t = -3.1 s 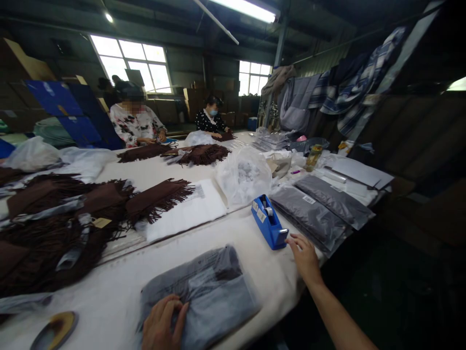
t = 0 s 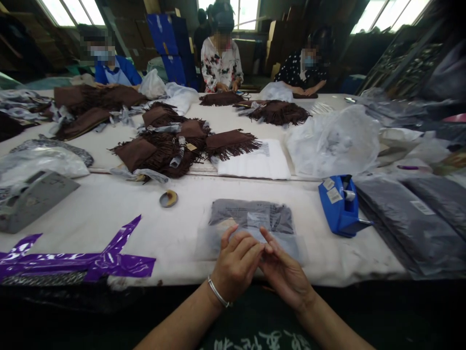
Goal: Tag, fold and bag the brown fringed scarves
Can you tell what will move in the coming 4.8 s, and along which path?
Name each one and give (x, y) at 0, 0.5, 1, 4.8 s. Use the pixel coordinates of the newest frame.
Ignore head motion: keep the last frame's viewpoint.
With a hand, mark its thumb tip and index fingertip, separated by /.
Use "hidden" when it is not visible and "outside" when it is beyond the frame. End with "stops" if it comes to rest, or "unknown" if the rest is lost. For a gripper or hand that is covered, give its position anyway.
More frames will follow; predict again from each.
left hand: (258, 253)/(266, 249) (213, 229)/(209, 224) (209, 230)/(207, 235) unknown
right hand: (273, 245)/(264, 230) (249, 245)/(252, 249) (221, 238)/(221, 228) unknown

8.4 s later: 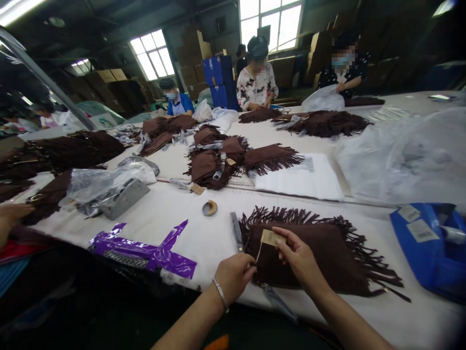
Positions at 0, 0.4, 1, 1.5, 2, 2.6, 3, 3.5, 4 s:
brown fringed scarf with a tag: (309, 255) (307, 254) (307, 259) (308, 262) (310, 254) (309, 255) (306, 256) (305, 256) (298, 253)
left hand: (251, 268)/(255, 263) (240, 234)/(244, 221) (209, 249)/(212, 250) (253, 305)/(258, 327) (279, 306)/(276, 314) (275, 288)/(271, 323) (270, 282)/(273, 295) (256, 239)/(265, 239) (250, 234)/(259, 232)
right hand: (279, 240)/(275, 230) (285, 243)/(282, 234) (273, 302)/(262, 286) (279, 312)/(266, 269) (284, 294)/(268, 247) (278, 304)/(272, 262) (291, 283)/(270, 262) (294, 278)/(272, 261) (295, 277)/(272, 259)

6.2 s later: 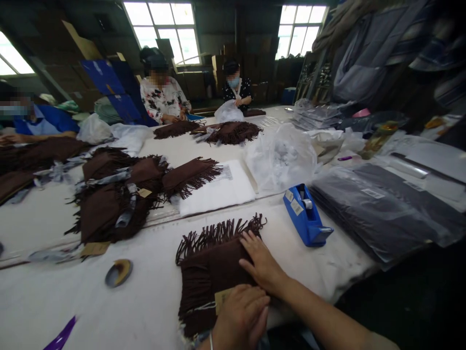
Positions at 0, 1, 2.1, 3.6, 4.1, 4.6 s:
brown fringed scarf with a tag: (218, 275) (225, 267) (218, 276) hidden hidden hidden
left hand: (261, 314)/(272, 301) (193, 233)/(205, 241) (218, 343)/(229, 308) (202, 198)/(199, 203) (216, 205)/(209, 205) (217, 207)/(223, 207)
right hand: (247, 255)/(246, 236) (236, 220)/(232, 235) (256, 288)/(239, 290) unknown

